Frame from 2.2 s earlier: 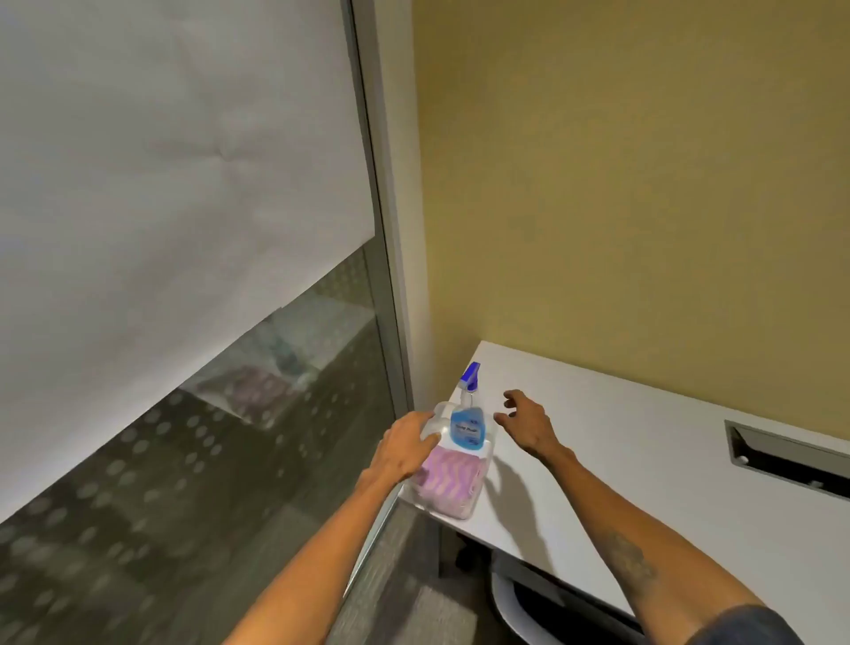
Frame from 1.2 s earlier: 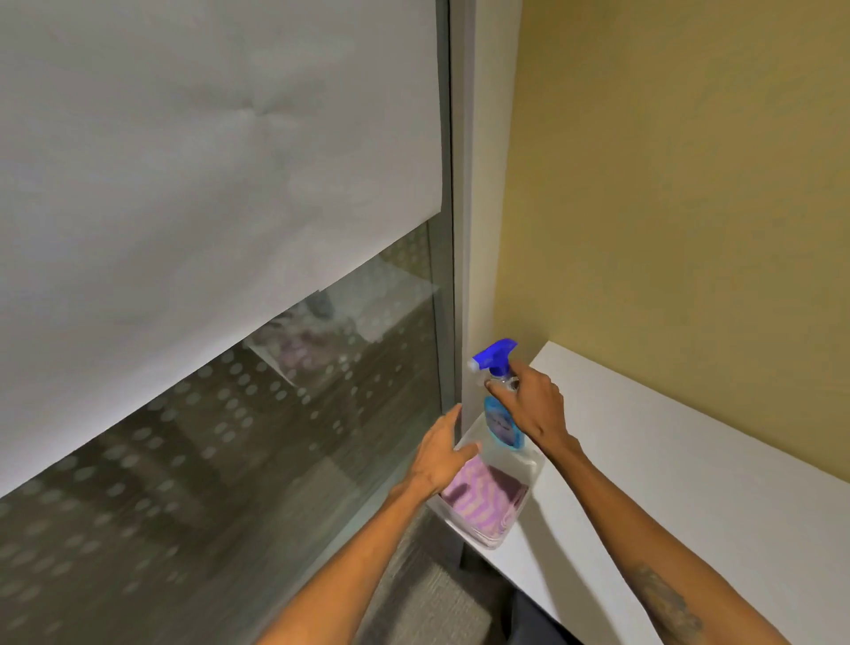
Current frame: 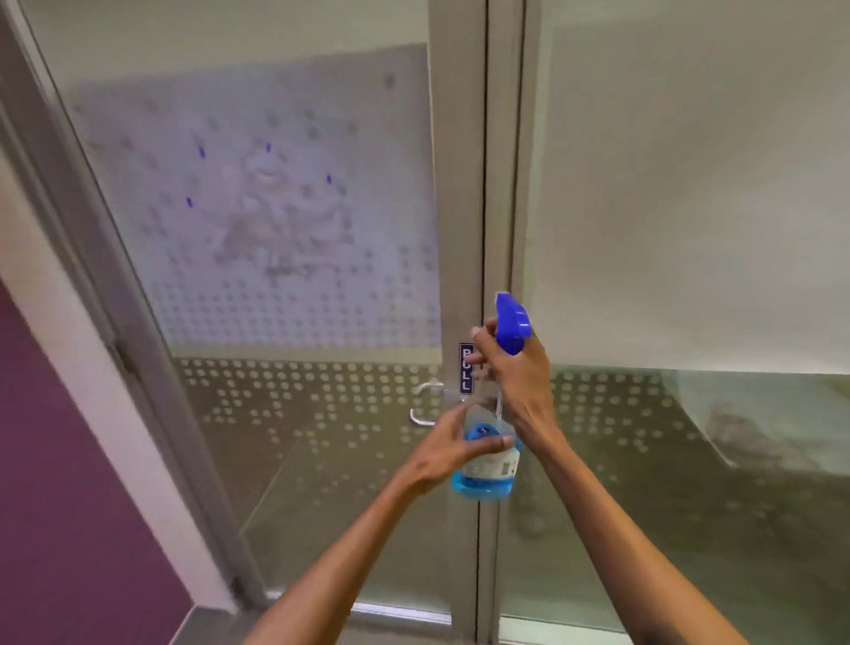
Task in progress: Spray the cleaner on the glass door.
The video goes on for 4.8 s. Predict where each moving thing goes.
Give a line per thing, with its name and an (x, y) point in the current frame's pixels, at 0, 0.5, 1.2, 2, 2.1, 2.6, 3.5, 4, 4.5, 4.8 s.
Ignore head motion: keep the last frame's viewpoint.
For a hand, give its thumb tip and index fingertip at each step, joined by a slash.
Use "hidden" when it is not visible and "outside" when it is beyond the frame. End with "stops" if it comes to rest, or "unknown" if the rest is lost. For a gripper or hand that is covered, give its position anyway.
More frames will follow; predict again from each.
spray bottle with blue nozzle: (489, 419) (321, 355) (275, 294) (261, 300) (260, 298) (245, 287) (189, 285) (233, 249) (230, 249) (209, 265)
left hand: (509, 441)/(502, 413) (331, 385)/(330, 368) (283, 320)/(283, 315) (260, 319)/(262, 318) (265, 319)/(260, 317) (251, 306)/(249, 310) (191, 303)/(197, 300) (235, 268)/(229, 269) (222, 263)/(227, 268) (203, 280)/(214, 279)
right hand: (476, 332)/(482, 336) (290, 263)/(300, 279) (244, 210)/(256, 227) (251, 215)/(262, 230) (251, 212)/(262, 226) (211, 188)/(230, 208) (138, 203)/(153, 223) (199, 156)/(217, 187) (193, 159)/(206, 185) (166, 184)/(171, 206)

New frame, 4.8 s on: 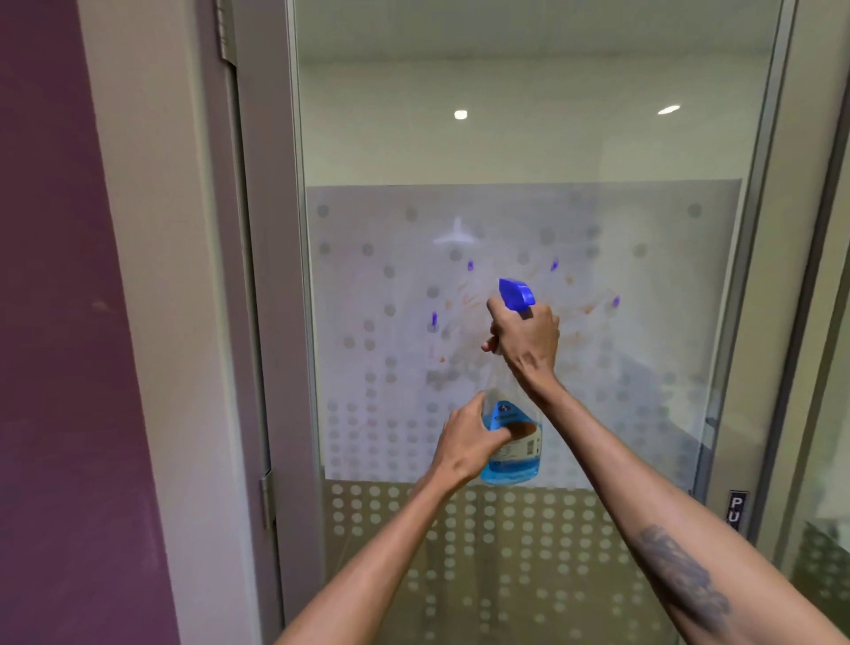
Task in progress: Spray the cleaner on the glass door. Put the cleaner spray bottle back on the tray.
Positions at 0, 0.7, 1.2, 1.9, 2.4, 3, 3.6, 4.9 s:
spray bottle with blue nozzle: (510, 400) (581, 499) (670, 478) outside outside outside outside outside
left hand: (527, 423)/(504, 416) (601, 529)/(570, 518) (697, 520)/(655, 500) outside outside outside outside outside
right hand: (496, 306)/(495, 330) (587, 392)/(575, 415) (680, 369)/(680, 380) outside outside outside outside outside

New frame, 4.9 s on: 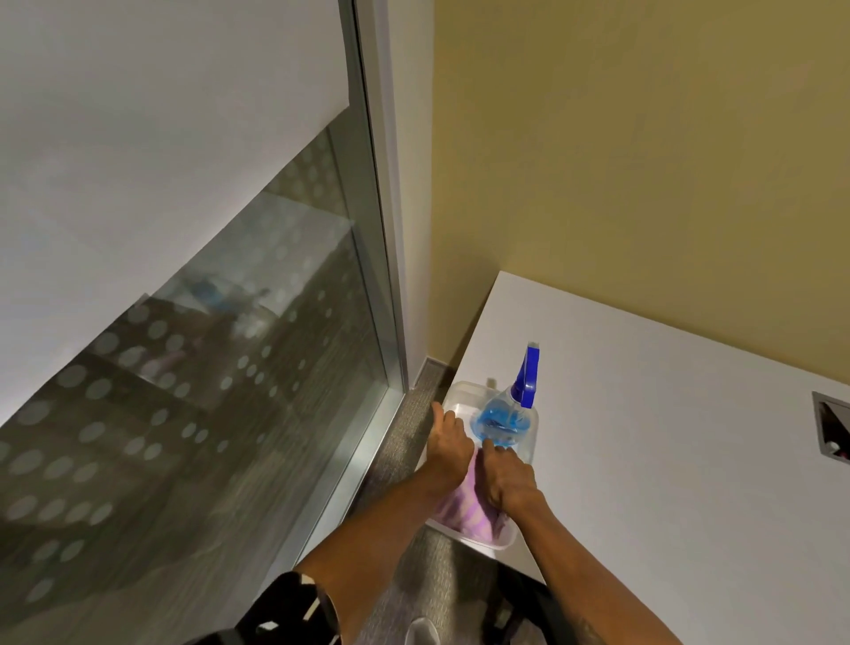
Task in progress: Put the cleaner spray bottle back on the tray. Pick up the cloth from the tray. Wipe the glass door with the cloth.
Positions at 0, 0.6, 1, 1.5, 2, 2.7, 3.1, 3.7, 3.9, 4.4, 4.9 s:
pink striped cloth: (471, 503) (480, 477) outside hidden hidden hidden hidden hidden hidden hidden hidden
left hand: (454, 461)/(453, 434) (473, 492)/(469, 444) outside unknown
right hand: (474, 446)/(480, 451) (503, 496)/(501, 458) outside unknown

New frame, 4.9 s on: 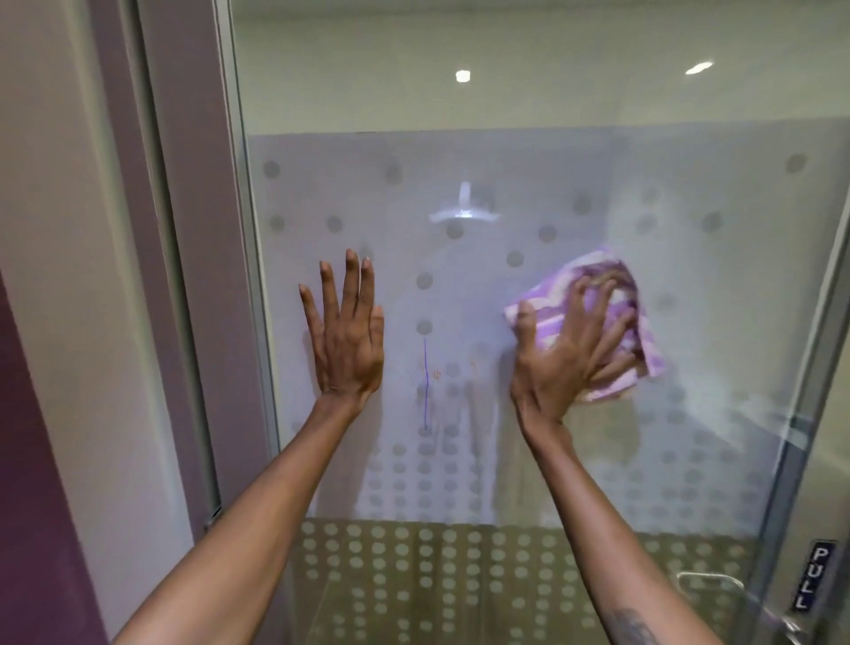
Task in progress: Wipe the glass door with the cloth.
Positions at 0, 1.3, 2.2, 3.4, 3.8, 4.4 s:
pink striped cloth: (587, 327) (453, 403) (519, 491) (572, 292) (477, 440) (424, 455)
right hand: (522, 305)/(573, 286) (402, 430)/(402, 389) (476, 461)/(525, 450) (508, 290)/(543, 246) (433, 462)/(426, 420) (388, 489)/(374, 449)

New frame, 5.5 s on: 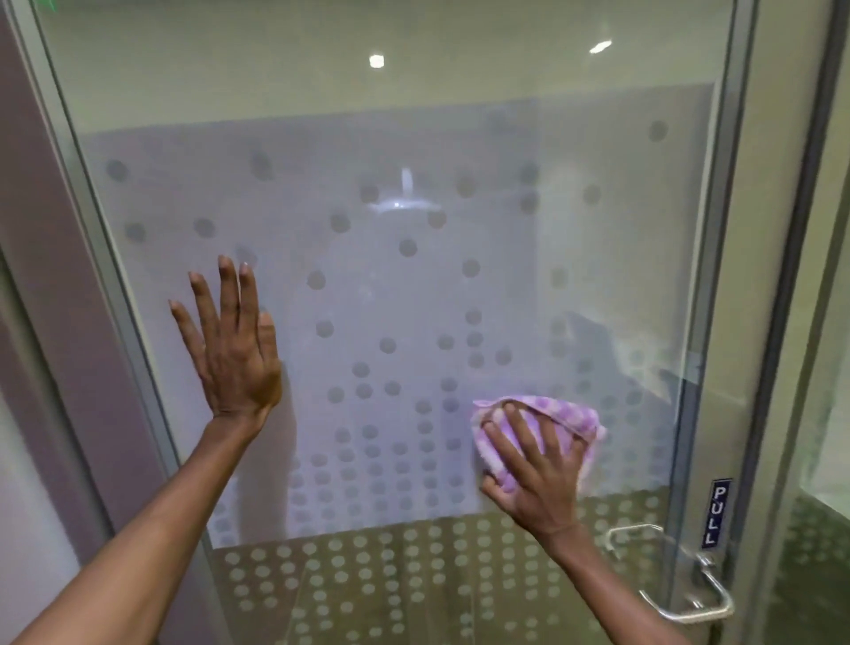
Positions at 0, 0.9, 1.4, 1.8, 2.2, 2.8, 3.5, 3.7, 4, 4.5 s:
pink striped cloth: (537, 442) (373, 203) (355, 366) (401, 447) (455, 493) (541, 612) outside outside outside outside
left hand: (256, 310)/(230, 267) (259, 312)/(237, 268) (257, 315)/(236, 271) (259, 315)/(238, 269) (294, 340)/(266, 291) (505, 524)/(522, 544) outside outside outside outside
right hand: (495, 448)/(502, 403) (306, 231)/(311, 162) (310, 405)/(290, 362) (382, 498)/(359, 494) (439, 450)/(441, 468) (591, 561)/(530, 557) outside outside outside outside

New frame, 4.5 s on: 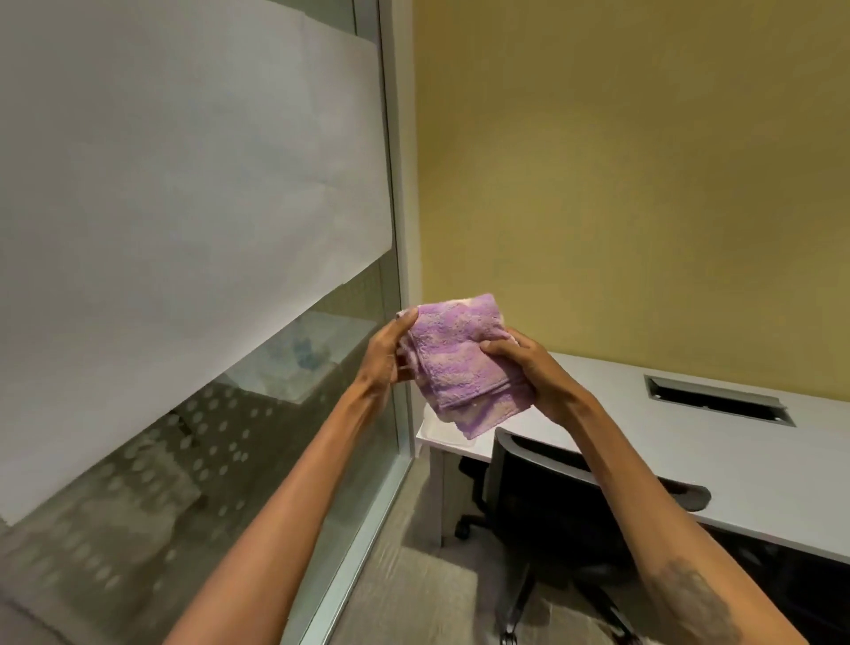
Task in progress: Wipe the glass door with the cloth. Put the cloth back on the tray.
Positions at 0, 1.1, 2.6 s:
pink striped cloth: (465, 363) (460, 354) (447, 394)
left hand: (419, 314)/(432, 326) (436, 353)/(435, 352) (438, 392)/(439, 394)
right hand: (482, 350)/(475, 341) (474, 351)/(481, 347) (451, 391)/(455, 390)

